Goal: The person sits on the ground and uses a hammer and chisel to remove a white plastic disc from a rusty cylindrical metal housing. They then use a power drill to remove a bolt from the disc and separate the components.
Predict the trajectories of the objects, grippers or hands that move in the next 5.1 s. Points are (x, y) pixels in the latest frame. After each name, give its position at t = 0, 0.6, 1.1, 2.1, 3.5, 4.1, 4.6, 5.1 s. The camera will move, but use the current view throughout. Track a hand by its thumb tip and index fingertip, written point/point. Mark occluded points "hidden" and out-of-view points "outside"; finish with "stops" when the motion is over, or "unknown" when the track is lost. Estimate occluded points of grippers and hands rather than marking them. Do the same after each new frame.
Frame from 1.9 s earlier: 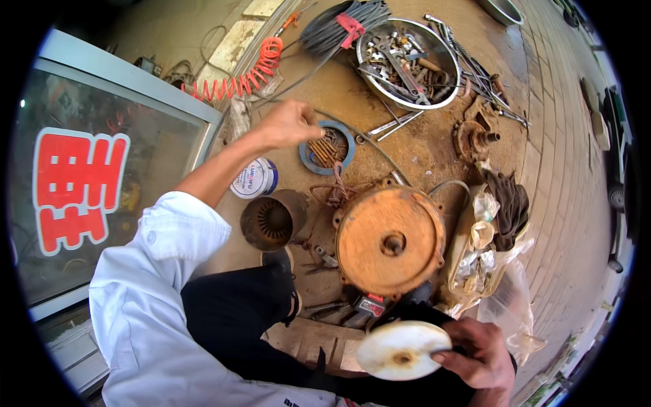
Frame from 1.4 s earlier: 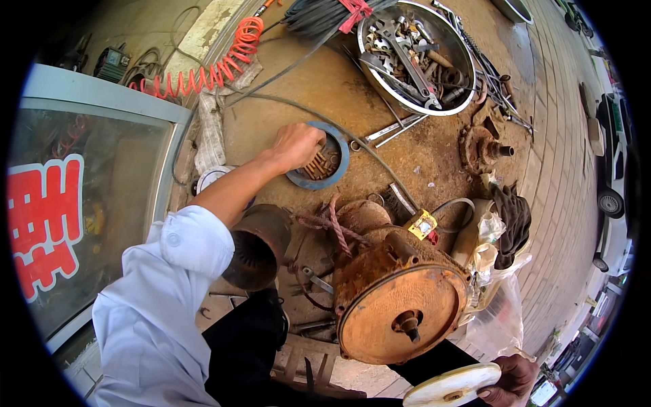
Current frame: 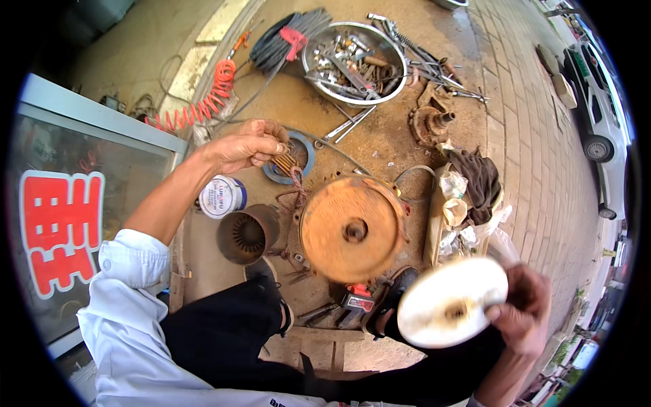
white plastic disc: (453, 303) (488, 261) (513, 259) (534, 286) (526, 286) (520, 282) stops
left hand: (282, 147)/(283, 143) (326, 213)/(318, 209) (320, 219)/(313, 211) (323, 216)/(324, 196) (327, 224)/(339, 200) (322, 216)/(324, 196) (323, 221)/(328, 198) (319, 217)/(330, 196)
right hand: (487, 311)/(494, 290) (522, 272)/(512, 247) (536, 271)/(528, 239) (553, 294)/(540, 271) (549, 297)/(536, 268) (539, 295)/(530, 264) stops

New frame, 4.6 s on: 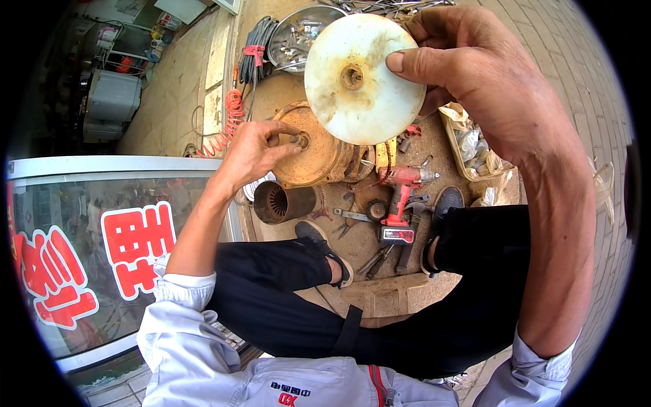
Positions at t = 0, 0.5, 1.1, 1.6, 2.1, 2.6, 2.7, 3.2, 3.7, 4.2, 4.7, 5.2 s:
white plastic disc: (364, 78) (368, 78) (365, 81) (367, 84) (367, 84) (372, 83) (371, 83) (371, 81) (376, 86) (368, 80) (356, 75) (355, 76)
small rusty metal ring: hidden hidden hidden hidden hidden hidden (281, 121) (278, 120) (265, 110) (246, 103) (248, 102) (254, 106)
left hand: (293, 152)/(293, 135) (292, 151)/(295, 133) (294, 152)/(293, 135) (294, 150)/(294, 134) (292, 150)/(295, 133) (275, 125)/(276, 120) (276, 125)/(281, 123) (270, 119)/(279, 120) (257, 106)/(265, 104) (245, 105)/(252, 102) (247, 107)/(253, 98) (249, 108)/(263, 101)
right hand: (422, 68)/(400, 60) (424, 67)/(400, 57) (418, 70)/(396, 59) (418, 71)/(396, 61) (420, 72)/(400, 62) (424, 74)/(405, 65) (430, 72)/(408, 67) (406, 72)/(407, 61) (403, 72)/(408, 68) (378, 63)/(390, 59) (362, 58)/(380, 55) (367, 59)/(377, 57)

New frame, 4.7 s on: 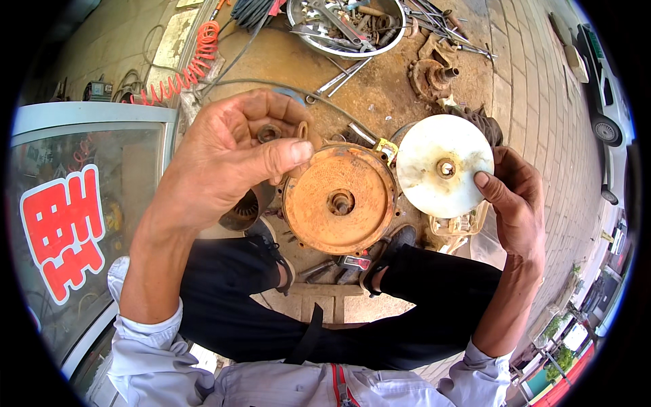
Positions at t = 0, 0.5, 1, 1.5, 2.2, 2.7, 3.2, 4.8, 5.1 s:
white plastic disc: (446, 167) (444, 167) (451, 183) (458, 200) (464, 197) (452, 188) (441, 182) (439, 211) (447, 220)
small rusty metal ring: (303, 131) (316, 149) (315, 152) hidden hidden hidden hidden hidden (304, 264)
small rusty nut: (267, 134) (286, 148) hidden hidden hidden hidden hidden hidden hidden
left hand: (309, 150)/(306, 119) (321, 165)/(323, 135) (292, 133)/(323, 131) (311, 191)/(310, 187) (300, 195)/(303, 194) (303, 204)/(300, 194) (287, 215)/(294, 203) (312, 294)/(335, 284) (295, 273)/(316, 248)
right hand: (475, 172)/(479, 165) (476, 175)/(475, 163) (481, 193)/(485, 184) (488, 213)/(485, 193) (487, 208)/(488, 197) (479, 195)/(480, 182) (469, 186)/(471, 172) (471, 223)/(471, 206) (477, 231)/(475, 207)

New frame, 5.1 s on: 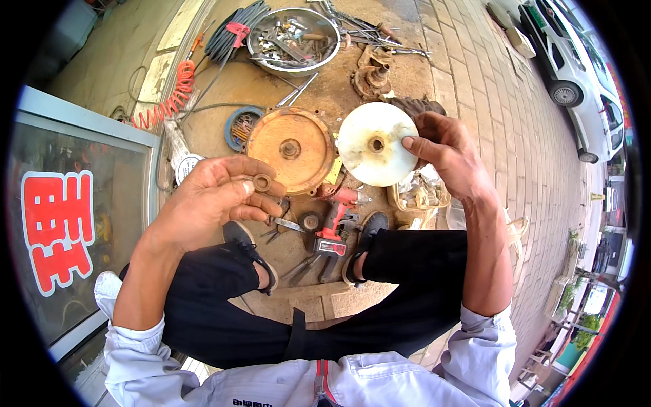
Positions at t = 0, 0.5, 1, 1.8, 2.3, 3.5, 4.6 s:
white plastic disc: (378, 144) (387, 149) (377, 139) (375, 128) (373, 127) (361, 125) (295, 154)
small rusty metal ring: (261, 183) (256, 161) (270, 157) (288, 152) (285, 156) (288, 157) hidden
left hand: (253, 185)/(270, 172) (253, 157)/(266, 151) (275, 145)/(272, 142) (279, 165)/(283, 138) (278, 168)/(283, 145) (280, 167)/(286, 147) (258, 165)/(258, 173)
right hand: (405, 141)/(402, 131) (416, 146)/(408, 138) (404, 135)/(399, 130) (397, 125)/(394, 121) (398, 121)/(392, 120) (386, 119)/(382, 119) (315, 152)/(319, 130)

